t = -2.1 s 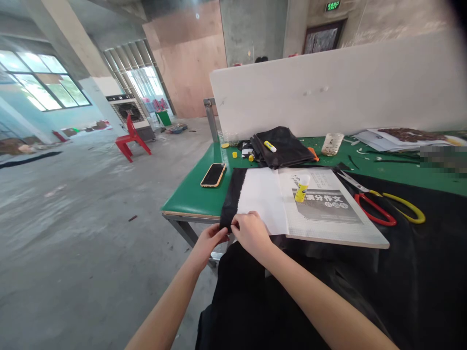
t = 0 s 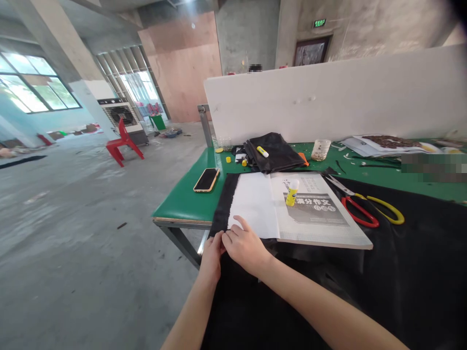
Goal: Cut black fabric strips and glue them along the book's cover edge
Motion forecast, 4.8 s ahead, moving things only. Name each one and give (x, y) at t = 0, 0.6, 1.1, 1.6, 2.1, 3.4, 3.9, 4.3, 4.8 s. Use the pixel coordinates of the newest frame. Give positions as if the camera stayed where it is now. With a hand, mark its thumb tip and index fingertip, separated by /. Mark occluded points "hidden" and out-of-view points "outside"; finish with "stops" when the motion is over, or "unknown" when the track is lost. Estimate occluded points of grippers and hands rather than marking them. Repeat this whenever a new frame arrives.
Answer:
yellow glue stick: (292, 195) (292, 194) (235, 195) (220, 222) (219, 227) (228, 223) (226, 226) (221, 230) (221, 230)
left hand: (224, 231)/(225, 240) (226, 230)/(224, 251) (226, 229)/(226, 247) (225, 231)/(225, 246) (228, 232)/(229, 242) (225, 231)/(226, 245) (216, 232)/(222, 241) stops
right hand: (229, 240)/(227, 241) (290, 200)/(296, 194) (234, 195)/(235, 197) (219, 225)/(219, 222) (216, 229)/(216, 226) (225, 221)/(225, 222) (223, 227)/(223, 226) (219, 234)/(215, 227) (217, 233)/(215, 229)

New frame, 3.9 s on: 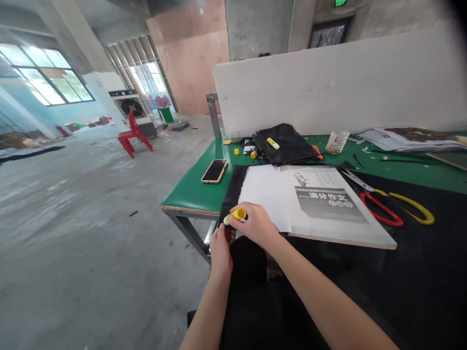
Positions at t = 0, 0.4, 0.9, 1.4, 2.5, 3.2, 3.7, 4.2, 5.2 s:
yellow glue stick: (236, 216) (230, 220) (230, 220) (240, 211) (233, 222) (235, 222) (240, 211) (241, 211) (242, 207)
left hand: (225, 222)/(231, 232) (225, 223)/(230, 236) (226, 223)/(230, 234) (223, 222)/(229, 232) (224, 222)/(229, 231) (225, 223)/(228, 232) (223, 221)/(226, 227) (207, 221)/(210, 227) (234, 219)/(240, 232)
right hand: (232, 217)/(232, 216) (228, 224)/(224, 217) (226, 223)/(224, 219) (238, 210)/(237, 208) (231, 225)/(225, 219) (233, 225)/(229, 221) (238, 212)/(236, 212) (239, 212)/(236, 211) (239, 207)/(238, 206)

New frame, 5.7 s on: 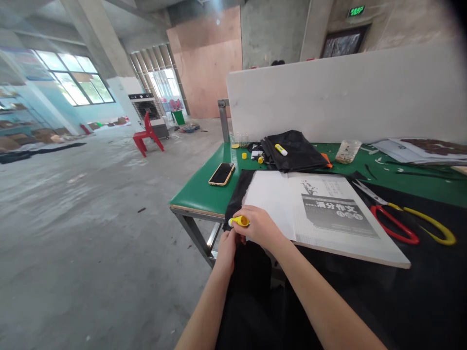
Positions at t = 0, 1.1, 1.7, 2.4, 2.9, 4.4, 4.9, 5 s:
yellow glue stick: (239, 222) (252, 200) (253, 217) (228, 222) (230, 226) (227, 226) (231, 233) (232, 234)
left hand: (239, 223)/(244, 238) (232, 223)/(233, 228) (220, 233)/(217, 219) (217, 235)/(219, 230) unknown
right hand: (235, 222)/(234, 221) (251, 194)/(251, 194) (248, 222)/(247, 221) (219, 220)/(226, 226) (222, 224)/(224, 229) (220, 225)/(220, 226) (225, 231)/(222, 231) (226, 232)/(223, 232)

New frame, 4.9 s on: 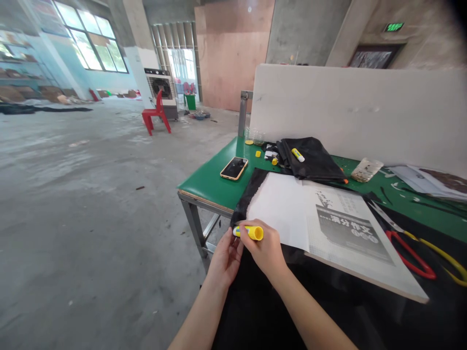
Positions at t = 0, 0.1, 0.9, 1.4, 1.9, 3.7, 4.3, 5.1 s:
yellow glue stick: (249, 232) (249, 233) (254, 228) (267, 234) (251, 238) (332, 217) stops
left hand: (232, 230)/(234, 228) (233, 229)/(234, 228) (230, 227)/(234, 225) (230, 228)/(233, 226) (231, 228)/(235, 227) (228, 229)/(238, 221) (226, 229)/(239, 224) (232, 222)/(237, 208)
right hand: (243, 230)/(239, 228) (244, 231)/(240, 229) (248, 225)/(245, 225) (258, 231)/(255, 231) (244, 237)/(241, 229) (325, 217)/(349, 205) (242, 246)/(241, 223) (251, 226)/(247, 226)

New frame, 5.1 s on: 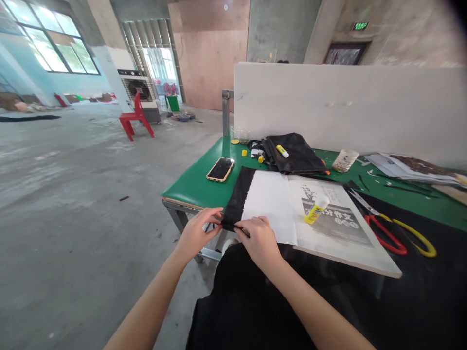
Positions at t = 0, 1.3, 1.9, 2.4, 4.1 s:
yellow glue stick: (315, 212) (315, 212) (315, 212) (315, 212) (447, 217)
left hand: (220, 225)/(223, 211) (228, 217)/(220, 232) (234, 221)/(231, 234) (237, 220)/(230, 233) (237, 227)/(231, 245)
right hand: (239, 228)/(236, 228) (237, 230)/(235, 234) (239, 228)/(239, 232) (295, 223)/(299, 218) (440, 222)/(438, 223)

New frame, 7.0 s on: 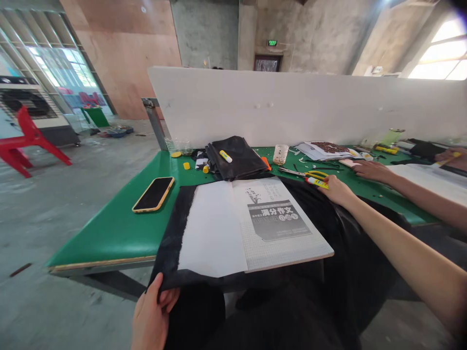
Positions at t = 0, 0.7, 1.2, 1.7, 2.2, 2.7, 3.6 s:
yellow glue stick: (317, 182) (290, 171) (296, 159) (293, 163) (287, 170) stops
black fabric: (174, 234) (173, 236) (172, 233) (171, 234) (168, 235) (165, 235) (165, 240)
left hand: (165, 271)/(158, 302) (164, 272)/(157, 305) (165, 272)/(158, 302) (163, 272)/(158, 303) (160, 273)/(153, 305) (156, 270)/(147, 303) (160, 278)/(153, 310)
right hand: (319, 187)/(322, 179) (294, 173)/(293, 170) (292, 162)/(297, 156) unknown

